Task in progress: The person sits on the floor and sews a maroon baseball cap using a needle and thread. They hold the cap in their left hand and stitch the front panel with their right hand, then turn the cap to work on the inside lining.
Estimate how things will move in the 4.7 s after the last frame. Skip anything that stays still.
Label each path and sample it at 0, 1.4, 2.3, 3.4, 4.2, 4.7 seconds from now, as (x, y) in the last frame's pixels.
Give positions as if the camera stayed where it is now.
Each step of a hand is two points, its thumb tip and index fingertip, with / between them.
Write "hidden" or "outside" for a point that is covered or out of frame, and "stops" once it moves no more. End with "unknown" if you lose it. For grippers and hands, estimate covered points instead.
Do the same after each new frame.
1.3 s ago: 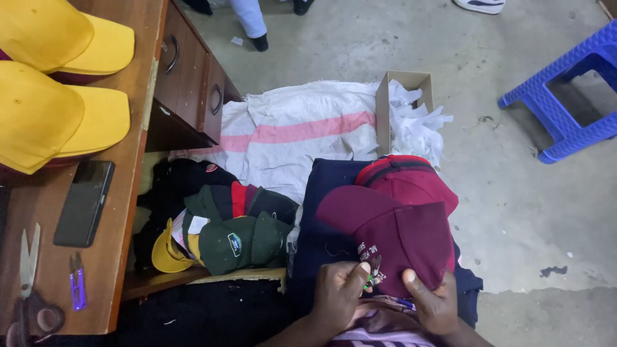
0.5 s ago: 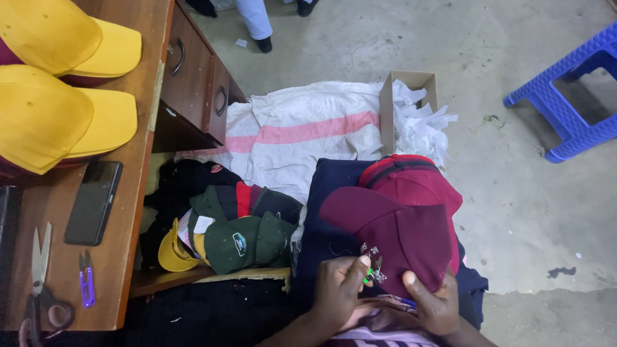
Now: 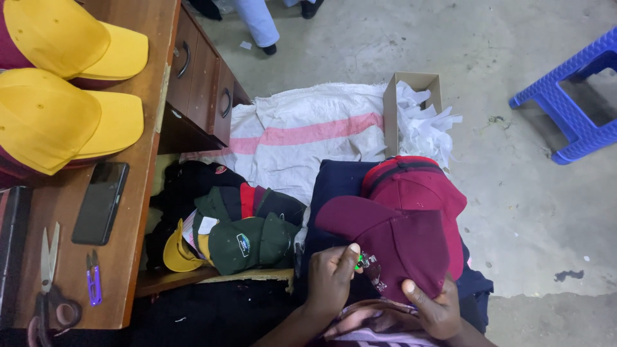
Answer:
dark maroon embroidered cap: (389, 246) (391, 242) (393, 240) (374, 244) (326, 255) (215, 248)
green lighter: (360, 261) (357, 260) (364, 263) (355, 252) (289, 232) (169, 250)
left hand: (354, 245)/(355, 274) (354, 246)/(348, 273) (360, 252)/(357, 274) (380, 274)/(382, 244) (312, 242)/(304, 241) (192, 244)/(175, 241)
right hand: (407, 282)/(413, 294) (426, 255)/(422, 229) (440, 243)/(429, 221) (414, 246)/(401, 226) (374, 252)/(374, 217) (379, 265)/(370, 250)

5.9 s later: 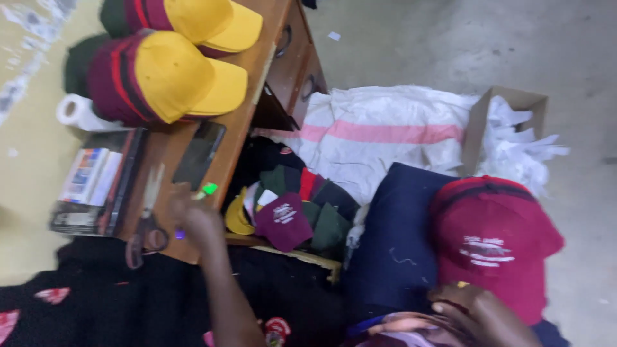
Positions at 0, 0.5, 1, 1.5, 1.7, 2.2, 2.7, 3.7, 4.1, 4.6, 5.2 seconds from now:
crimson embroidered cap: (494, 249) (496, 248) (496, 255) (435, 274) (424, 268) (438, 232) (457, 264) (451, 272) stops
purple thread snips: (180, 231) (168, 224) (151, 215) (300, 225) (357, 228) (366, 228) (379, 246) (408, 284) (411, 287) (409, 288) (419, 288)
left hand: (196, 205)/(185, 187) (166, 208)/(165, 206) (169, 183)/(177, 177) (362, 210)/(347, 186) (376, 227)/(391, 218) (374, 219)/(380, 216) (401, 241)/(405, 234) (416, 297)/(419, 275) (419, 299)/(426, 280) (415, 300)/(420, 282) (415, 295)/(421, 278)
right hand: (425, 324)/(424, 308) (480, 328)/(475, 284) (541, 332)/(509, 309) (477, 339)/(449, 320) outside/(453, 333) (494, 278)/(465, 253) (502, 329)/(447, 292) (487, 265)/(443, 259) (486, 266)/(436, 261) (485, 269)/(440, 261) (483, 270)/(439, 261)

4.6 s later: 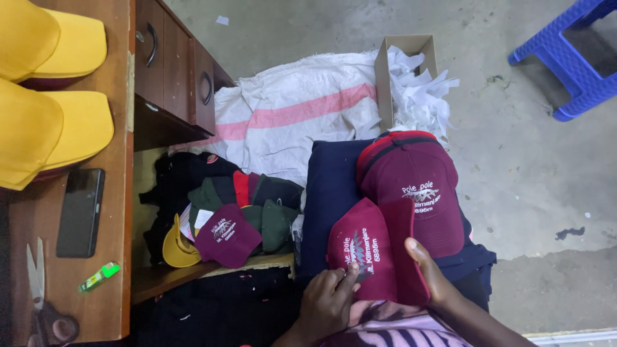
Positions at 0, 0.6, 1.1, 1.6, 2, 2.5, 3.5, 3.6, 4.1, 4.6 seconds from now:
crimson embroidered cap: (378, 253) (376, 252) (376, 253) (365, 240) (361, 242) (365, 236) (367, 234) (371, 236) stops
purple thread snips: (349, 274) (357, 271) (348, 271) (310, 268) (298, 245) (301, 244) (319, 264) (322, 265) (317, 263) (327, 264)
left hand: (355, 284)/(356, 266) (355, 279)/(355, 262) (352, 279)/(356, 262) (332, 263)/(321, 237) (308, 251)/(317, 242) (312, 244)/(315, 223) (337, 273)/(333, 247) (336, 272)/(332, 248) stops
right hand: (406, 236)/(369, 238) (404, 237)/(369, 238) (404, 244)/(372, 240) (405, 237)/(371, 234) (392, 241)/(374, 235) (409, 242)/(376, 234) (410, 283)/(376, 247) (413, 293)/(378, 256) (414, 304)/(388, 271) (422, 293)/(401, 265)

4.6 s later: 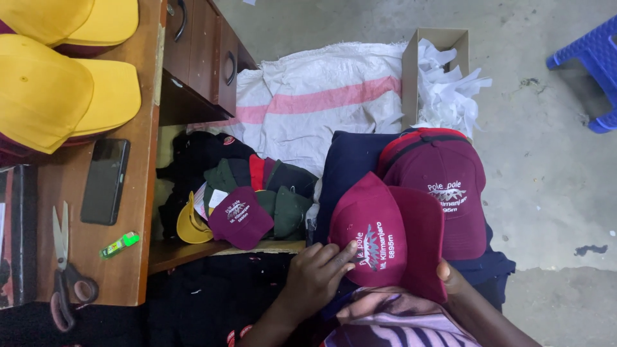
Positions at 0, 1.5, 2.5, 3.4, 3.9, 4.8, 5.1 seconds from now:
crimson embroidered cap: (388, 236) (351, 209) (338, 233) (368, 243) (382, 253) stops
purple thread snips: (345, 258) hidden (255, 237) (306, 243) (307, 247) (387, 281) (387, 282)
left hand: (352, 263)/(356, 243) (353, 263)/(338, 230) (292, 261)/(286, 226) (326, 249)/(322, 222) (330, 253)/(325, 228) (382, 298)/(387, 267) (381, 296)/(385, 266)
right hand: (435, 297)/(415, 266) (350, 259)/(337, 233) (378, 238)/(383, 196) (401, 231)/(383, 223) (412, 244)/(400, 227) (409, 249)/(394, 225) (407, 250)/(394, 225)

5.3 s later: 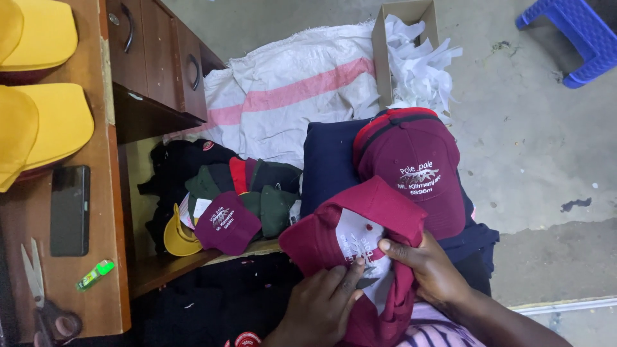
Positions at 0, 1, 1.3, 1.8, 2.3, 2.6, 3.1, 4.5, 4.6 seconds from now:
purple thread snips: (364, 276) (360, 275) (367, 284) (367, 281) (368, 281) (369, 278) (369, 278) (349, 265) (330, 254)
left hand: (359, 289)/(361, 260) (355, 288)/(358, 258) (368, 297)/(368, 267) (368, 293)/(367, 265) (369, 294)/(366, 264) (370, 291)/(366, 263) (368, 289)/(368, 265) (359, 279)/(368, 262) (352, 269)/(370, 252)
right hand: (380, 242)/(369, 218) (378, 252)/(372, 227) (381, 255)/(370, 226) (380, 254)/(370, 224) (378, 255)/(371, 228) (378, 255)/(377, 242) (378, 254)/(374, 228) (378, 237)/(366, 199) (369, 235)/(362, 213)

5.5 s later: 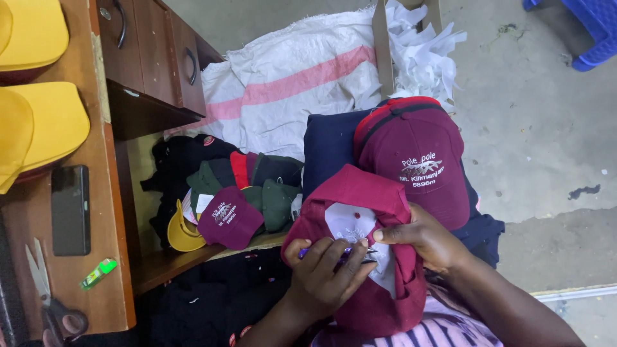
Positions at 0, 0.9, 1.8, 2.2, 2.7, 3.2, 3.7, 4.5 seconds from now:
crimson embroidered cap: (359, 247) (356, 248) (356, 248) (354, 250) (358, 249) (356, 251) (358, 251) (359, 231)
purple thread snips: (337, 254) (336, 251) (339, 252) (337, 252) (340, 252) (340, 249) (341, 253) (361, 245)
left hand: (375, 259)/(365, 244) (373, 266)/(364, 246) (375, 265)/(365, 246) (368, 270)/(361, 247) (376, 265)/(364, 247) (373, 260)/(364, 247) (373, 258)/(365, 252) (376, 274)/(368, 253)
right hand: (374, 238)/(357, 205) (371, 239)/(353, 206) (373, 240)/(356, 206) (371, 241)/(354, 205) (375, 241)/(358, 207) (372, 244)/(362, 219) (375, 243)/(362, 221) (384, 225)/(374, 203)

